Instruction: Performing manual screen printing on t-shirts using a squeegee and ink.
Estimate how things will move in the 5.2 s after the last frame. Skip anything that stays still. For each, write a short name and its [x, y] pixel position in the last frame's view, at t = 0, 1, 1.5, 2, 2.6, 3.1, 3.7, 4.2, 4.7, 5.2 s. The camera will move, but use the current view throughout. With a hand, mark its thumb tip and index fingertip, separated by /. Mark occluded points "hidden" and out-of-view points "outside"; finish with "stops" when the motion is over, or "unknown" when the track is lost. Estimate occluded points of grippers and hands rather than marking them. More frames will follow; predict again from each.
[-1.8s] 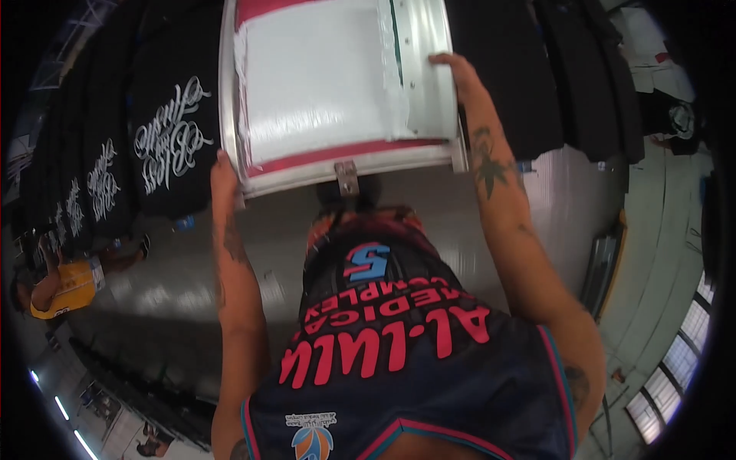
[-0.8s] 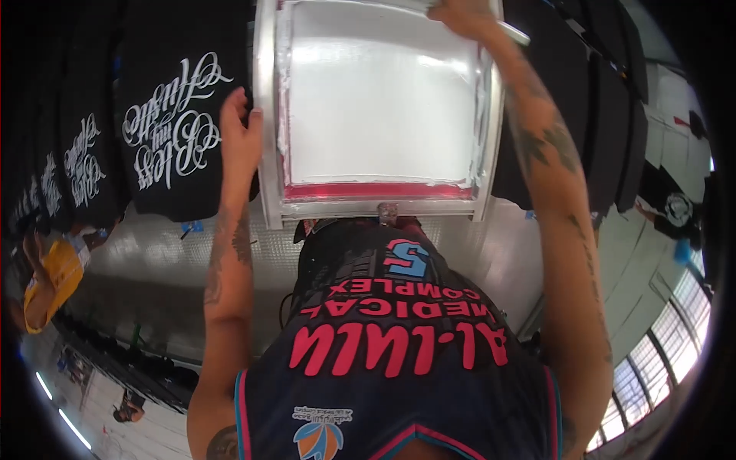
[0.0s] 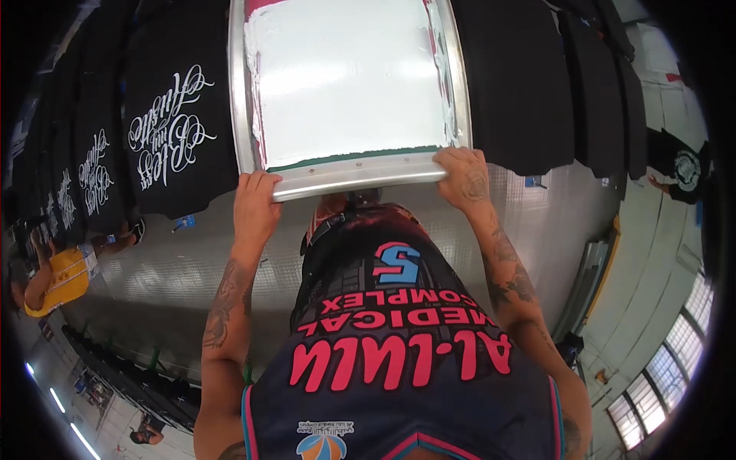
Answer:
metal squeegee with green blade: [359, 175] [360, 175] [353, 99] [359, 133] [352, 101] outside [341, 4] [339, 5] [360, 170] [354, 8]
left hand: [274, 198]/[278, 179] [273, 187]/[278, 175] [267, 113]/[268, 105] [270, 142]/[269, 131] [268, 116]/[270, 110] [266, 9]/outside [349, 200]/[345, 219] [361, 196]/[366, 211] [372, 187]/[374, 197] [333, 182]/[328, 186]
right hand: [445, 175]/[440, 162] [447, 166]/[444, 160] [436, 103]/[438, 97] [440, 125]/[444, 117] [434, 103]/[437, 97] outside [361, 12]/outside [367, 4]/outside [401, 168]/[387, 161] [382, 11]/[371, 3]

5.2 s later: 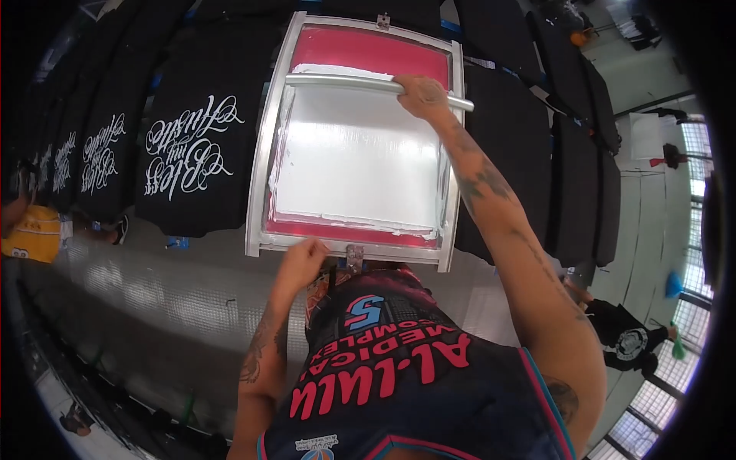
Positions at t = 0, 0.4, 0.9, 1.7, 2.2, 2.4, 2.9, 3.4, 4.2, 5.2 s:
metal squeegee with green blade: [377, 90] [366, 179] [353, 237] [361, 207] [360, 225] [365, 138] [375, 53] [373, 74] [363, 126] [449, 160]
left hand: [328, 245]/[322, 248] [279, 184]/[286, 166] [277, 244]/[283, 231] [278, 192]/[281, 184] [281, 214]/[284, 207] [289, 127]/[289, 122] [301, 58]/[298, 46] [339, 266]/[337, 287] [355, 267]/[353, 280] [243, 205]/[244, 211]
right hand: [400, 98]/[393, 88] [407, 190]/[405, 178] [430, 251]/[426, 242] [432, 209]/[434, 200] [431, 230]/[431, 222] [432, 151]/[434, 147] [432, 79]/[432, 63] [396, 81]/[396, 66] [386, 132]/[379, 121] [455, 164]/[451, 161]

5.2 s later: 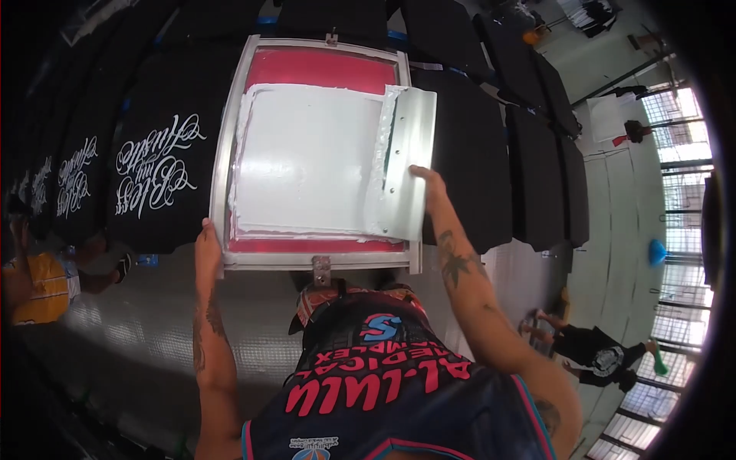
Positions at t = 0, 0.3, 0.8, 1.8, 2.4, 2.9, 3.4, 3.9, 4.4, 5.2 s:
aluminum screen printing frame with pink mesh: [320, 149] [399, 159] [453, 170] [445, 175] [453, 164] stops
metal squeegee with green blade: [408, 163] [472, 177] [505, 178] [509, 178] [454, 154] [479, 238] [466, 187] [474, 222] [469, 203] [472, 233]
left hand: [209, 217]/[211, 225] [273, 216]/[272, 231] [366, 212]/[355, 230] [372, 218]/[363, 234] [416, 165]/[416, 142] [428, 246]/[438, 229] [415, 183]/[417, 176] [429, 216]/[430, 207] [419, 203]/[421, 196] [423, 238]/[424, 230]
right hand: [413, 166]/[410, 165] [479, 186]/[471, 180] [513, 184]/[504, 180] [512, 182]/[506, 180] [472, 161]/[467, 153] [511, 242]/[511, 233] [500, 198]/[501, 194] [504, 224]/[507, 216] [504, 211]/[506, 207] [508, 237]/[507, 232]

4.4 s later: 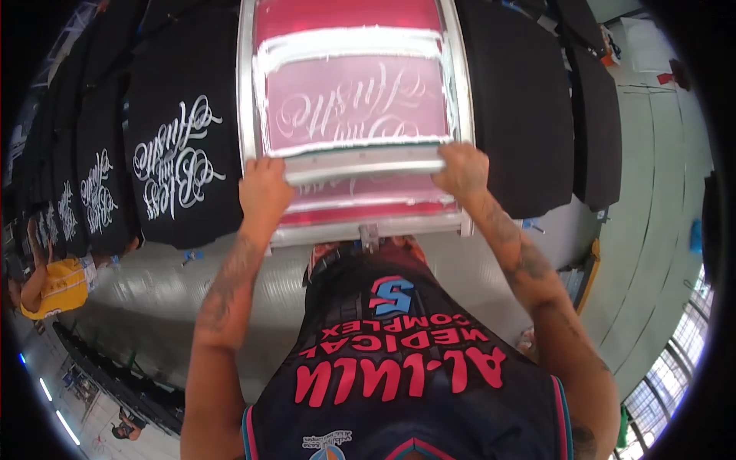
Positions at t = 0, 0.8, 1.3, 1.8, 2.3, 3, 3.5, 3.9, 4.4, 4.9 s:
metal squeegee with green blade: [362, 163] [368, 207] [354, 77] [353, 3] [346, 28] [363, 106] [368, 161] [357, 56] [366, 206] [364, 197]
left hand: [280, 178]/[279, 169] [285, 222]/[285, 213] [274, 87]/[273, 81] [275, 28]/[267, 19] [363, 251]/[362, 268] [379, 232]/[379, 248] [381, 235]/[376, 248] [303, 190]/[292, 174] [278, 220]/[282, 203] [285, 210]/[285, 196]
right hand: [442, 165]/[445, 160] [447, 206]/[447, 198] [433, 82]/[438, 77] [429, 20]/[425, 0] [382, 34]/[375, 19] [393, 109]/[385, 94] [406, 172]/[399, 156] [386, 61]/[377, 52] [456, 204]/[452, 192] [446, 199]/[446, 188]

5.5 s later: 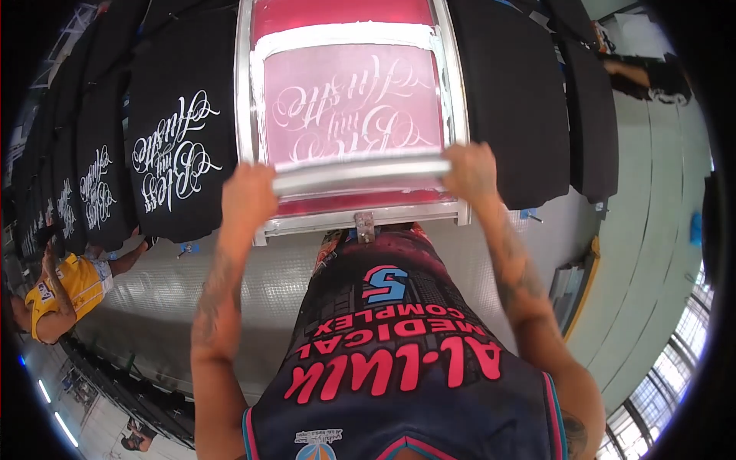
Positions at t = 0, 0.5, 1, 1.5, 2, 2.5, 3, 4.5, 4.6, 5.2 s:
aluminum screen printing frame with pink mesh: [351, 90] [351, 90] [351, 90] [351, 90] [340, 100] [334, 99] [333, 107] [497, 104] [499, 108] [491, 105]
metal squeegee with green blade: [360, 175] [360, 193] [344, 26] [335, 23] [322, 16] [353, 152] [391, 108] [555, 115] [557, 118] [543, 73]
left hand: [271, 182]/[269, 172] [281, 207]/[280, 197] [263, 48]/[262, 38] [291, 118]/[285, 100] [367, 240]/[364, 254] [375, 230]/[374, 242] [298, 211]/[292, 212] [414, 156]/[403, 173] [416, 154]/[405, 167] [419, 144]/[421, 153]
right hand: [442, 162]/[442, 153] [440, 187]/[440, 180] [417, 32]/[419, 19] [369, 26]/[357, 14] [359, 18]/[346, 3] [390, 147]/[376, 137] [424, 138]/[436, 125] [562, 118]/[553, 114] [564, 121]/[554, 117] [553, 77]/[547, 62]

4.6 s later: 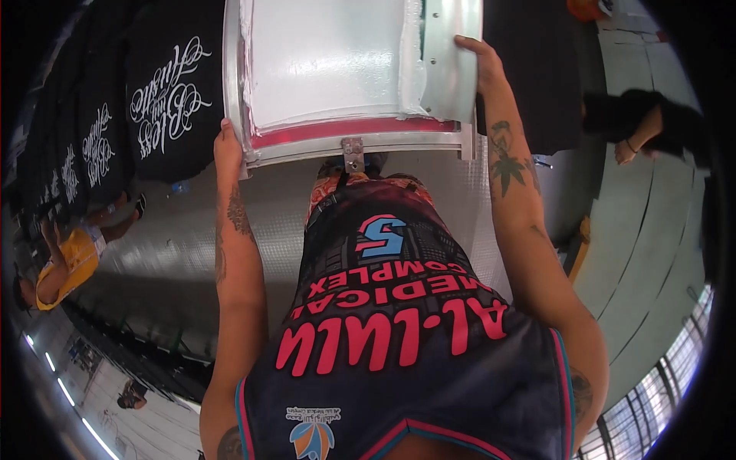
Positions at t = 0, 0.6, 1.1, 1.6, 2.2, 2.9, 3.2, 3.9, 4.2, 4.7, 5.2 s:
metal squeegee with green blade: [449, 37] outside [334, 64] [350, 139] outside [347, 118] outside [354, 141] [343, 26] outside outside
left hand: [223, 118]/[236, 129] [226, 108]/[251, 112] [258, 86]/[264, 63] [269, 162]/[271, 142] outside [265, 130]/[266, 118] [258, 6]/outside [271, 157]/[273, 144] [260, 42]/[260, 36] outside [326, 147]/[326, 162]
right hand: [455, 38]/[449, 38] outside [410, 73]/[405, 52] [444, 142]/[438, 129] outside [435, 112]/[436, 105] outside [438, 135]/[441, 130] [428, 27]/[433, 22] outside outside

